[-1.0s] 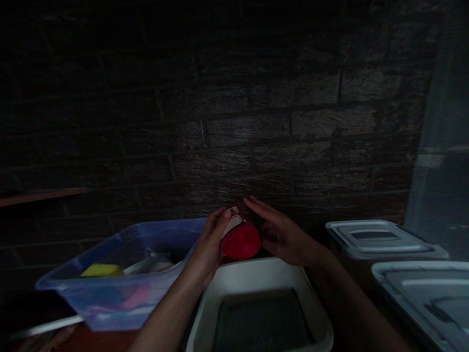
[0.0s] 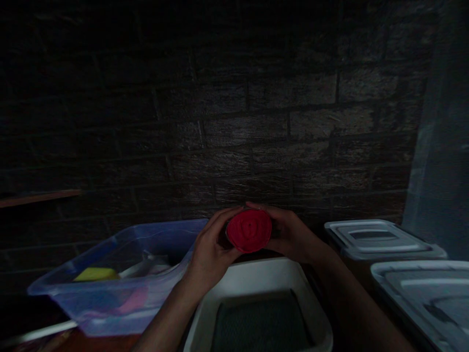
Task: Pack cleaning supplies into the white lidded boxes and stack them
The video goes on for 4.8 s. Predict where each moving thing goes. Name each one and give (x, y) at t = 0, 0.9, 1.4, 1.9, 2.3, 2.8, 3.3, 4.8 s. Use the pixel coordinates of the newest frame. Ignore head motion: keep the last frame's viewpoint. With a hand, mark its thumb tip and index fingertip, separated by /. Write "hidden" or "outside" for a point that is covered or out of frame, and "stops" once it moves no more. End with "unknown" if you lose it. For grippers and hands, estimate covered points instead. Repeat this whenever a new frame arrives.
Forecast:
red roll of garbage bags: (248, 230) (249, 234) (249, 235) (246, 237) (242, 232) (249, 228) (245, 234) (253, 240)
left hand: (250, 243)/(243, 211) (255, 251)/(246, 210) (258, 257)/(247, 212) (259, 257)/(246, 216) (257, 251)/(240, 210) (239, 231)/(241, 217) (253, 239)/(243, 209) (252, 236)/(250, 219)
right hand: (255, 252)/(248, 205) (255, 251)/(244, 209) (255, 255)/(240, 222) (255, 254)/(243, 211) (258, 249)/(256, 197) (260, 213)/(251, 212) (256, 228)/(253, 204) (261, 226)/(255, 203)

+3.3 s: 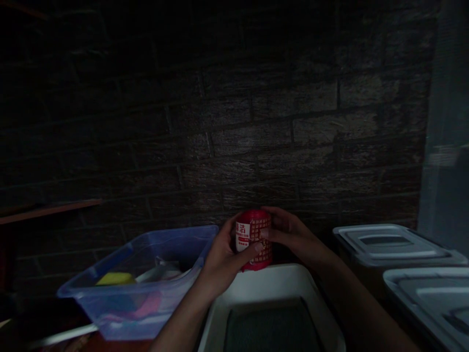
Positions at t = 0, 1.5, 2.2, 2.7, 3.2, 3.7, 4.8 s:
red roll of garbage bags: (254, 240) (261, 245) (258, 237) (260, 233) (261, 248) (262, 248) (257, 265)
left hand: (261, 245)/(250, 215) (260, 241)/(257, 225) (260, 244)/(251, 216) (262, 249)/(250, 214) (247, 227)/(242, 220) (250, 230)/(244, 220) (249, 257)/(247, 240)
right hand: (263, 234)/(260, 210) (268, 232)/(262, 209) (262, 247)/(252, 220) (266, 255)/(254, 219) (263, 219)/(254, 225) (262, 221)/(254, 224) (250, 253)/(247, 248)

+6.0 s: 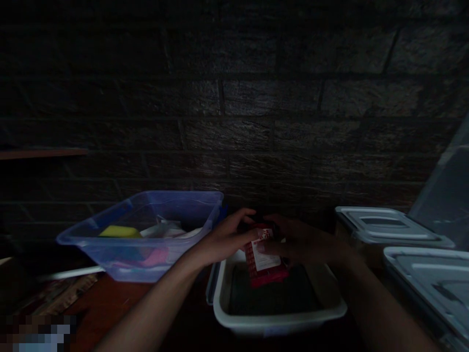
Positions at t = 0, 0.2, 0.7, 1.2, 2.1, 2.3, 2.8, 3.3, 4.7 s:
red roll of garbage bags: (265, 256) (266, 261) (264, 260) (261, 260) (260, 255) (264, 263) (267, 275) (270, 254) (272, 261)
left hand: (262, 230)/(261, 214) (265, 235)/(264, 218) (262, 237)/(265, 223) (264, 255)/(268, 225) (261, 231)/(265, 222) (264, 238)/(268, 223) (273, 257)/(268, 220) (275, 281)/(275, 237) (262, 274)/(273, 256)
right hand: (261, 246)/(257, 227) (258, 261)/(258, 230) (269, 247)/(262, 228) (268, 270)/(258, 230) (252, 280)/(260, 217) (262, 277)/(258, 224) (287, 294)/(255, 248) (275, 265)/(270, 244) (292, 287)/(272, 258)

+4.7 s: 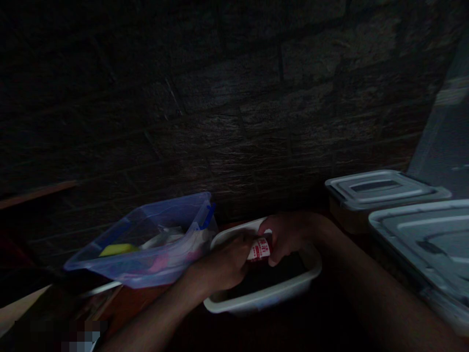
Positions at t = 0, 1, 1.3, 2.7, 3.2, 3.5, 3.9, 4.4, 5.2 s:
left hand: (251, 263)/(262, 243) (259, 273)/(265, 246) unknown
right hand: (274, 271)/(260, 246) (279, 256)/(267, 232) (275, 262)/(266, 240) (270, 252)/(271, 239) (275, 259)/(269, 244) (279, 254)/(270, 240) (278, 257)/(269, 238) (278, 256)/(269, 235) (274, 213)/(274, 218)

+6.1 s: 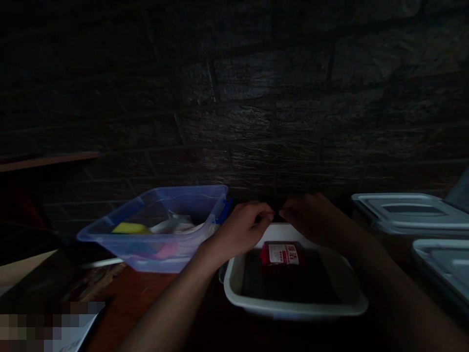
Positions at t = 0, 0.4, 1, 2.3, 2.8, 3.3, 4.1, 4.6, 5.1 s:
yellow and green sponge: (130, 229) (130, 229) (130, 229) (130, 229) (130, 229) (130, 229) (130, 229) (130, 229) (151, 219)
crumpled white plastic bag: (194, 235) (194, 235) (194, 235) (194, 235) (194, 235) (200, 221) (192, 247) stops
left hand: (269, 215)/(277, 222) (278, 224)/(284, 230) (275, 227)/(282, 230) (215, 205)/(221, 209) (195, 236)/(204, 234) (198, 223)/(201, 220) (187, 220)/(187, 217) (154, 233)/(151, 225) unknown
right hand: (284, 212)/(284, 220) (283, 212)/(286, 225) (282, 213)/(282, 225) (277, 215)/(269, 220) (266, 225)/(259, 226) (247, 235)/(237, 238) (260, 238)/(254, 234) (257, 242)/(251, 243) (265, 236)/(258, 240)

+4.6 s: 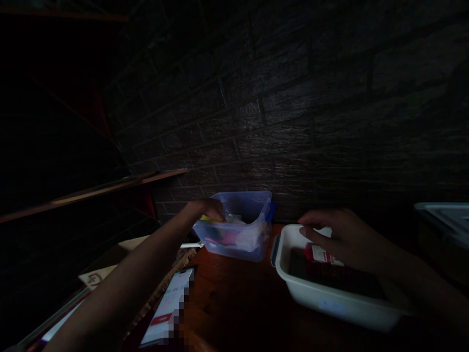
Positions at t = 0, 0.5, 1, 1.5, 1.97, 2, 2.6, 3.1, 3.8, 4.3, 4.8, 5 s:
yellow and green sponge: (207, 218) (224, 213) (240, 208) (298, 186) (323, 193) (324, 194) (319, 196) (325, 192) (327, 199) (317, 196) (325, 198) (326, 192)
right hand: (303, 230)/(297, 232) (309, 225)/(303, 229) (312, 225)/(305, 227) (320, 202)/(318, 205) (338, 179)/(336, 175) (337, 180)/(335, 176) (337, 186)/(339, 180) (335, 184)/(332, 180) (325, 194)/(328, 189) (323, 203)/(319, 184) (325, 204)/(319, 192) (326, 208)/(322, 184)

